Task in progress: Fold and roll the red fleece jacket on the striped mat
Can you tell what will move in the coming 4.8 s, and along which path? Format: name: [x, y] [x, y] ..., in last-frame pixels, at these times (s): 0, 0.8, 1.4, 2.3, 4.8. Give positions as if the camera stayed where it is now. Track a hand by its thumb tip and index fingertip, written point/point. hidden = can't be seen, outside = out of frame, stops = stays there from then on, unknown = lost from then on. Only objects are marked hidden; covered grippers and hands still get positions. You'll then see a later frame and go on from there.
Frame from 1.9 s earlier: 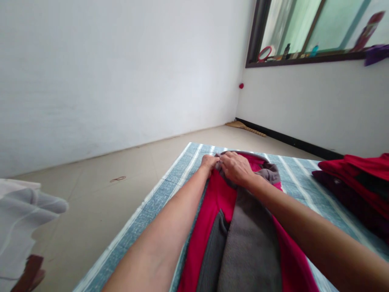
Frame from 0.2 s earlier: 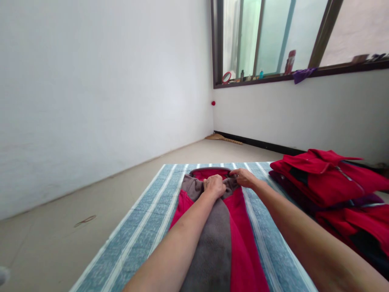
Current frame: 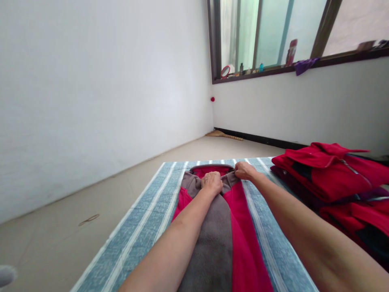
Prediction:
red and grey fleece jacket: [218, 239] [213, 250] outside outside outside
left hand: [221, 180]/[220, 180] [223, 196]/[220, 188] [221, 236]/[210, 214] outside outside
right hand: [232, 172]/[236, 172] [229, 189]/[227, 189] [233, 273]/[228, 251] unknown

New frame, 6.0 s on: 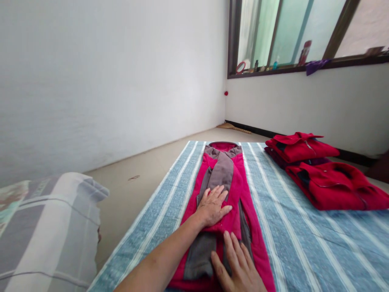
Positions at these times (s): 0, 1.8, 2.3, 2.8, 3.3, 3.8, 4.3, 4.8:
red and grey fleece jacket: [224, 213] [222, 208] [226, 189] [223, 188] [226, 185] [220, 184] [222, 188] [224, 191]
right hand: [219, 269]/[212, 252] [227, 251]/[212, 262] [222, 167]/[210, 167] [223, 175]/[215, 175] [221, 176]/[214, 175] [223, 176]/[221, 175] [229, 187]/[226, 181] [242, 188]/[234, 182]

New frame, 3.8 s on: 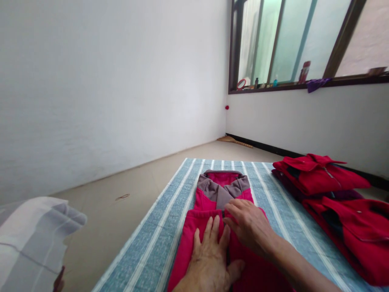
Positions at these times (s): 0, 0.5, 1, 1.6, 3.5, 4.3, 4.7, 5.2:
red and grey fleece jacket: [224, 231] [227, 235] [230, 243] [228, 242] [239, 210] [228, 193] stops
left hand: [243, 268]/[229, 227] [243, 268]/[231, 230] [245, 262]/[231, 227] [205, 240]/[214, 222] [197, 208]/[199, 217] [199, 178]/[198, 175] [231, 171]/[224, 173] [229, 173]/[221, 177]
right hand: [227, 218]/[225, 215] [235, 233]/[230, 220] [254, 239]/[243, 226] [285, 275]/[265, 242] [271, 215]/[261, 216] [249, 188]/[246, 189] [249, 187]/[246, 192] [250, 183]/[252, 194]

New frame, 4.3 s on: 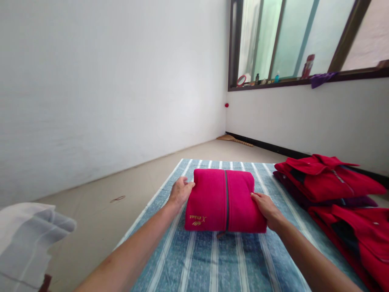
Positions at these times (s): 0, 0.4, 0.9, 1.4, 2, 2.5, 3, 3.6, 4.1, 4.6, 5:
red and grey fleece jacket: [225, 200] [226, 202] [224, 202] [224, 203] [161, 277] outside outside outside outside outside outside
left hand: [193, 183]/[192, 180] [229, 175]/[222, 177] [226, 178]/[219, 181] [224, 178]/[217, 182] unknown
right hand: [249, 195]/[245, 195] [249, 194]/[245, 199] [250, 189]/[252, 202] [239, 184]/[236, 188] outside unknown

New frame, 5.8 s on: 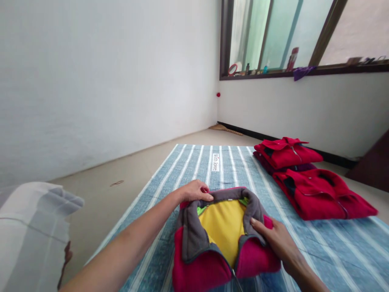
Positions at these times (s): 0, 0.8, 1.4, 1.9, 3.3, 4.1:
red and grey fleece jacket: [224, 238] [224, 234] [227, 235] [222, 230] [221, 238] [219, 237]
left hand: [214, 197]/[209, 197] [213, 218]/[211, 200] [215, 225]/[208, 203] [227, 227]/[222, 210] [199, 202]/[202, 196] [189, 205]/[197, 201]
right hand: [252, 218]/[251, 222] [232, 218]/[236, 198] [243, 220]/[245, 195] [229, 221]/[229, 202] [220, 204]/[220, 198] [203, 204]/[199, 197]

